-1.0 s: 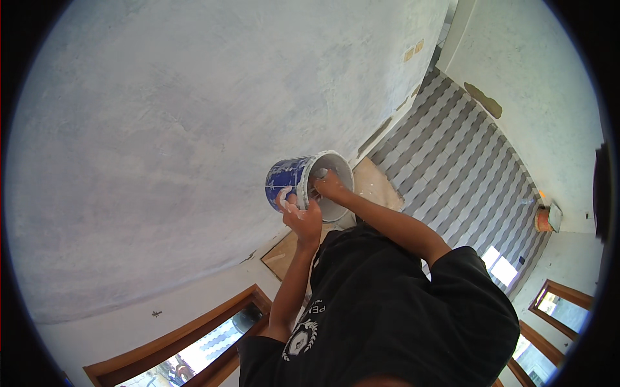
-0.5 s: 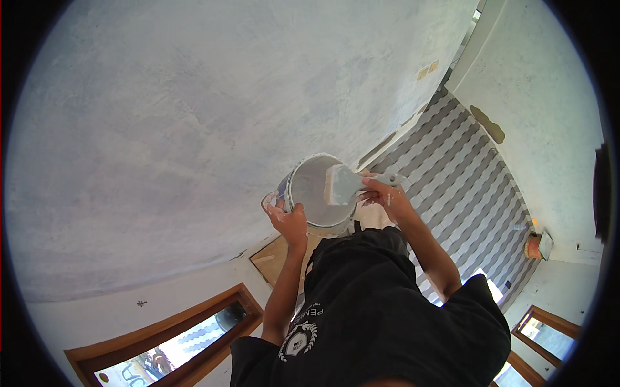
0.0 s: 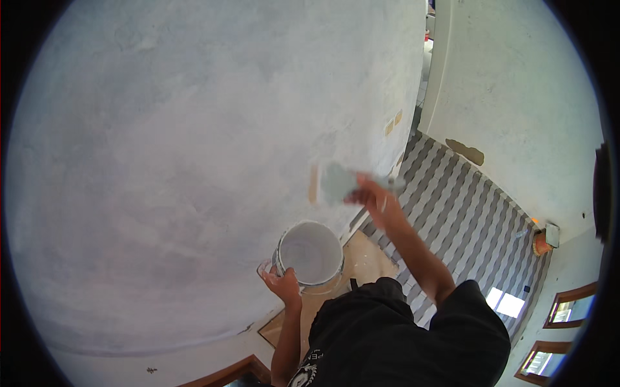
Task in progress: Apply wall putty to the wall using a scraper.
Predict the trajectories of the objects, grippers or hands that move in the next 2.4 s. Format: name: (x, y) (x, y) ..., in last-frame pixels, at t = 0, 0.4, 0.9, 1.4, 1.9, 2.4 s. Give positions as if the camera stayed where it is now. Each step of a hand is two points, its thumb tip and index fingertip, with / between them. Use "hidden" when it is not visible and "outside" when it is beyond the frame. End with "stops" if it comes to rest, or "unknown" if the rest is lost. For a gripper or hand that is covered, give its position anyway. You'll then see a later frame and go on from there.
wide grey-green paintbrush: (345, 184) (342, 8) outside outside outside (337, 29)
right hand: (364, 179)/(350, 174) (351, 9)/(345, 8) outside outside outside (333, 17)/(332, 19)

